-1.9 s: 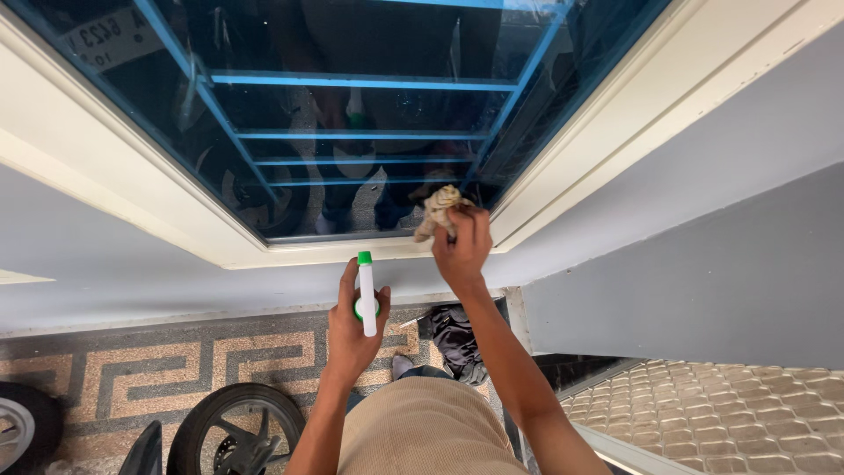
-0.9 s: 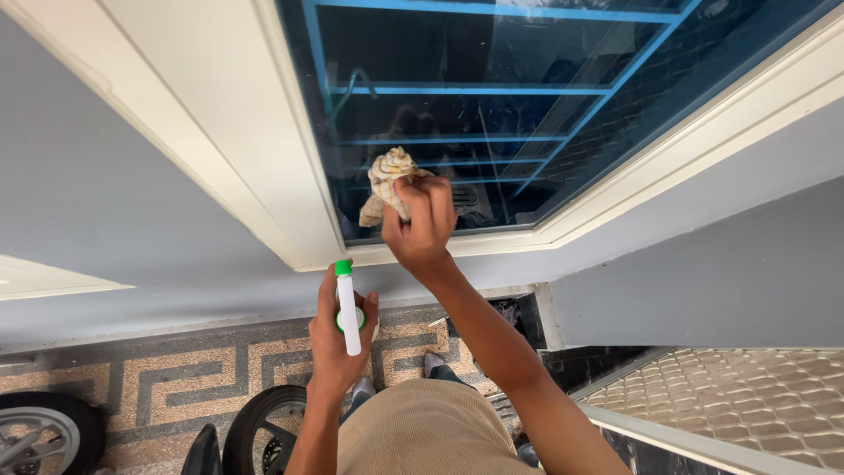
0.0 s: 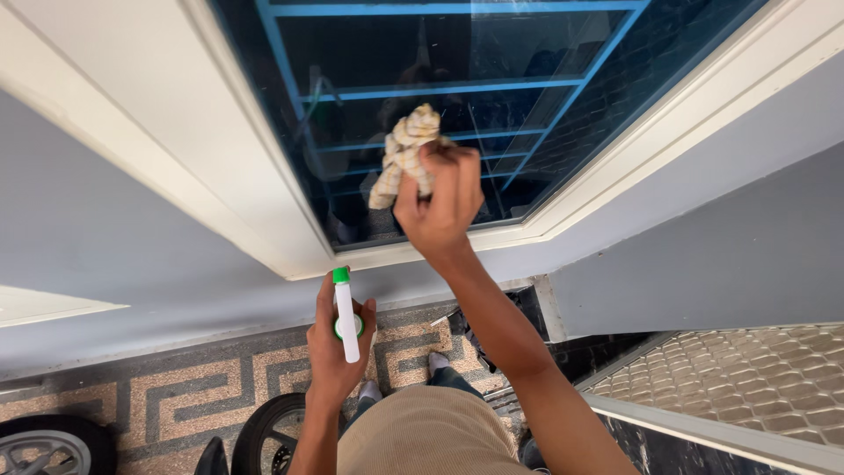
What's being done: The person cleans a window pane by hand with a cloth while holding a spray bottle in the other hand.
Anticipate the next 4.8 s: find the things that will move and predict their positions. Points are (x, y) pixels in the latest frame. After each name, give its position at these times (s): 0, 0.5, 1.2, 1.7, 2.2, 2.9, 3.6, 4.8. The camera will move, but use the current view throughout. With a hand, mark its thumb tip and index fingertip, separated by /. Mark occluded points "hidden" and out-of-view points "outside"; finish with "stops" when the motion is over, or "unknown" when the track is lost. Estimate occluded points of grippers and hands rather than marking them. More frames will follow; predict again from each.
beige checked cloth: (407, 152) (564, 141) (585, 160) (571, 143) (388, 173) (389, 126) (472, 118) (498, 168)
white and green spray bottle: (347, 318) (442, 297) (490, 311) (431, 315) (367, 323) (302, 333) (310, 329) (432, 291)
left hand: (370, 305)/(336, 268) (462, 288)/(433, 248) (504, 289)/(480, 260) (453, 296)/(423, 260) (391, 300)/(361, 266) (330, 313)/(297, 275) (338, 312)/(308, 273) (454, 276)/(428, 240)
right hand: (413, 165)/(423, 153) (561, 147)/(581, 143) (582, 162)/(601, 162) (566, 144)/(590, 139) (398, 180)/(399, 171) (396, 137)/(406, 123) (463, 126)/(480, 122) (499, 172)/(510, 166)

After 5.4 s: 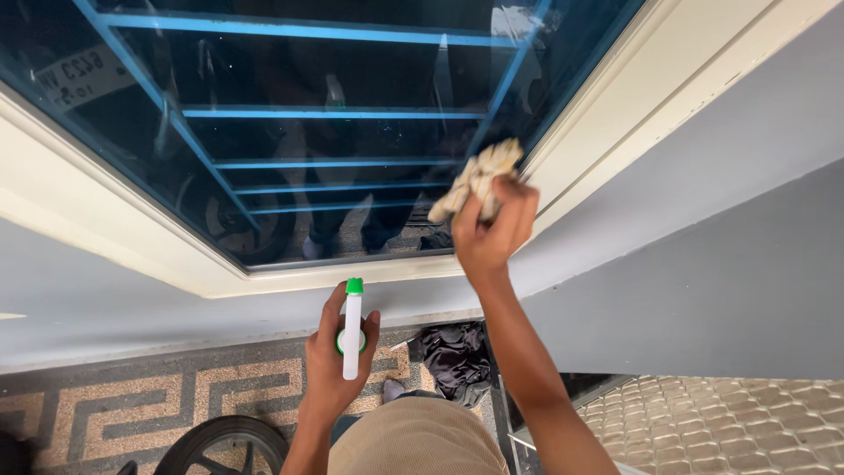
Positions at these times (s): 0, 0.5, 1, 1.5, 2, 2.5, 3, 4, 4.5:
beige checked cloth: (480, 178) (486, 149) (376, 215) (261, 150) (306, 186) (62, 107) (259, 117) (459, 178) (383, 197)
white and green spray bottle: (352, 334) (339, 339) (291, 342) (226, 348) (146, 353) (114, 349) (181, 336) (358, 317) (360, 321)
left hand: (375, 319)/(348, 283) (363, 324)/(334, 287) (318, 324)/(289, 288) (256, 330)/(227, 291) (183, 335)/(149, 292) (160, 326)/(124, 285) (220, 320)/(195, 277) (382, 307)/(361, 265) (383, 307)/(358, 266)
right hand: (484, 187)/(494, 183) (489, 156)/(504, 144) (380, 222)/(384, 213) (274, 168)/(272, 151) (316, 192)/(315, 183) (104, 133)/(60, 103) (278, 132)/(262, 112) (465, 180)/(472, 171) (391, 205)/(390, 196)

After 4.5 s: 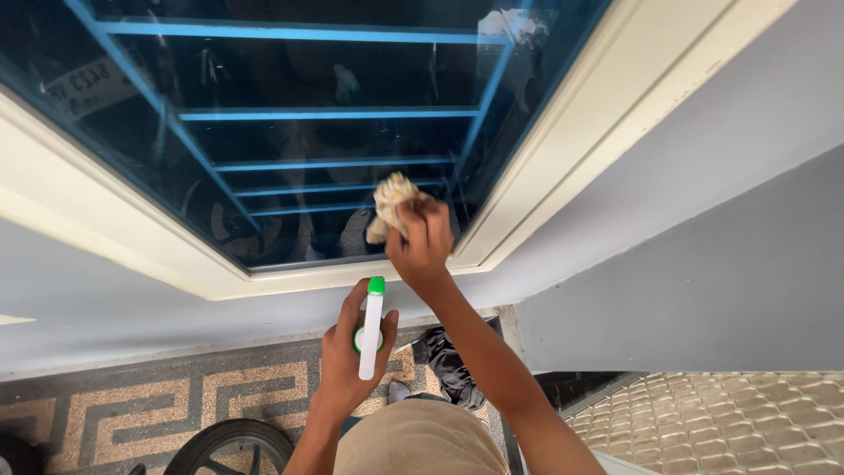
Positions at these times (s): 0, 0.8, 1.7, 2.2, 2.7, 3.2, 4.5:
beige checked cloth: (393, 206) (298, 204) (153, 177) (178, 184) (350, 198) (460, 140) (479, 221)
white and green spray bottle: (371, 332) (256, 346) (144, 359) (169, 358) (254, 345) (317, 336) (434, 306)
left hand: (393, 318)/(368, 277) (283, 331)/(251, 288) (182, 340)/(148, 297) (207, 341)/(181, 298) (285, 329)/(261, 288) (347, 325)/(328, 283) (452, 299)/(430, 266)
right hand: (400, 214)/(400, 205) (308, 215)/(307, 209) (180, 194)/(153, 174) (210, 196)/(181, 178) (359, 198)/(358, 194) (468, 154)/(479, 140) (482, 229)/(489, 221)

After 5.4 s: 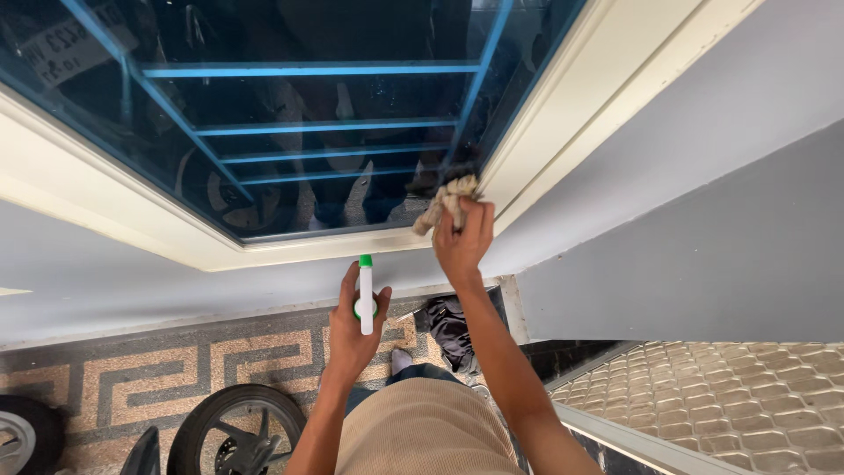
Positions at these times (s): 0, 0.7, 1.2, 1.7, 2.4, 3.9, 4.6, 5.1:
beige checked cloth: (447, 202) (385, 225) (432, 180) (441, 199) (418, 229) (261, 230) (166, 212) (193, 233)
white and green spray bottle: (367, 300) (339, 293) (365, 291) (386, 281) (372, 298) (187, 328) (136, 338) (147, 339)
left hand: (387, 294)/(360, 261) (362, 287)/(334, 253) (388, 284)/(361, 249) (405, 277)/(379, 245) (391, 296)/(368, 262) (220, 319)/(193, 278) (170, 325)/(139, 284) (180, 327)/(152, 289)
right hand: (447, 205)/(458, 202) (389, 233)/(389, 228) (439, 186)/(447, 180) (447, 206)/(452, 199) (419, 229)/(429, 225) (271, 238)/(266, 232) (182, 220)/(166, 217) (211, 244)/(196, 237)

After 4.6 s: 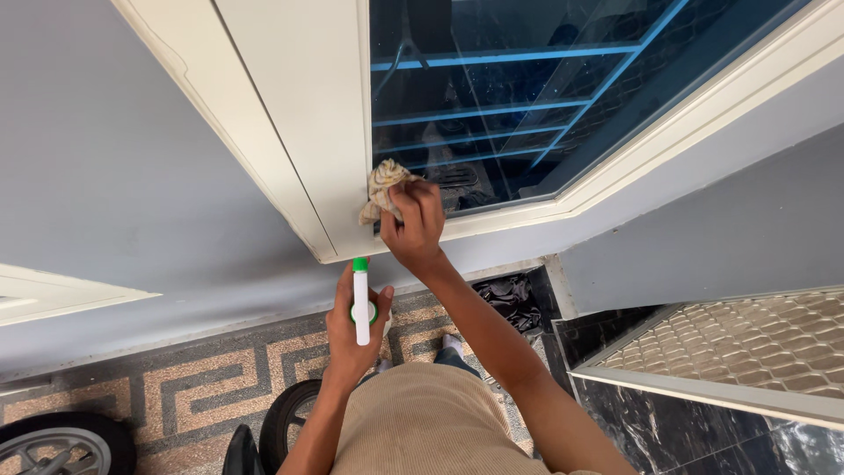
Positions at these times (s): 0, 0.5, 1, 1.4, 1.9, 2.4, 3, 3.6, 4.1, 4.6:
beige checked cloth: (384, 189) (386, 211) (386, 226) (392, 240) (485, 193) (502, 207) (566, 181) (624, 136) (459, 183) (520, 144)
white and green spray bottle: (363, 306) (361, 309) (363, 301) (369, 310) (395, 305) (463, 285) (514, 271) (529, 275) (467, 290) (391, 309)
left hand: (389, 293)/(361, 256) (388, 297)/(360, 263) (386, 292)/(357, 258) (392, 300)/(365, 268) (417, 296)/(391, 265) (483, 279)/(458, 248) (533, 265)/(507, 235) (547, 262)/(520, 232) (489, 277)/(461, 244) (415, 294)/(387, 262)
right hand: (390, 197)/(392, 192) (396, 222)/(394, 213) (392, 233)/(390, 226) (403, 246)/(400, 238) (488, 200)/(495, 196) (507, 213)/(514, 206) (565, 190)/(578, 184) (624, 143)/(642, 134) (464, 195)/(469, 183) (520, 146)/(534, 143)

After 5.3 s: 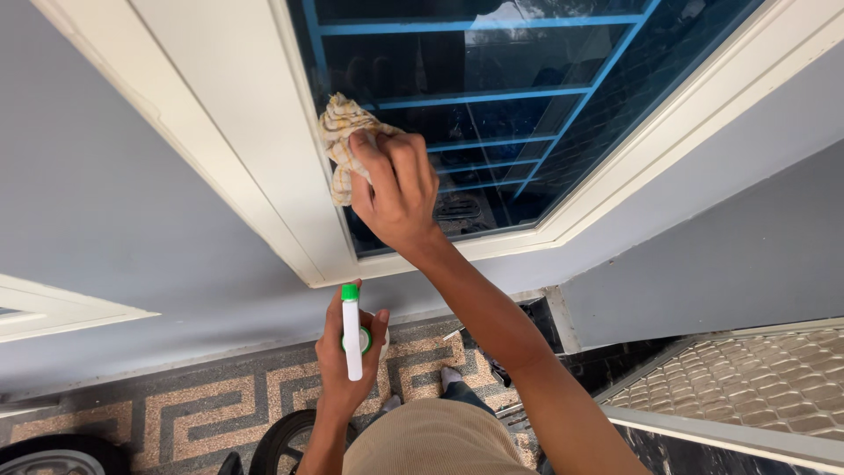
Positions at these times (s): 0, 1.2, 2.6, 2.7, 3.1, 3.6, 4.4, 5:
beige checked cloth: (346, 142) (624, 135) (615, 157) (610, 153) (509, 111) (423, 154) (389, 232) (390, 257)
white and green spray bottle: (353, 335) (507, 290) (524, 289) (514, 291) (414, 310) (355, 331) (354, 339) (368, 336)
left hand: (382, 315)/(354, 279) (532, 275)/(507, 240) (545, 271)/(519, 239) (535, 273)/(508, 240) (440, 289)/(412, 257) (386, 308)/(356, 276) (380, 322)/(351, 291) (391, 324)/(362, 293)
right hand: (361, 151)/(355, 134) (626, 144)/(646, 130) (604, 162)/(633, 144) (602, 158)/(628, 138) (511, 129)/(528, 103) (433, 165)/(432, 146) (398, 240)/(396, 230) (396, 261)/(394, 251)

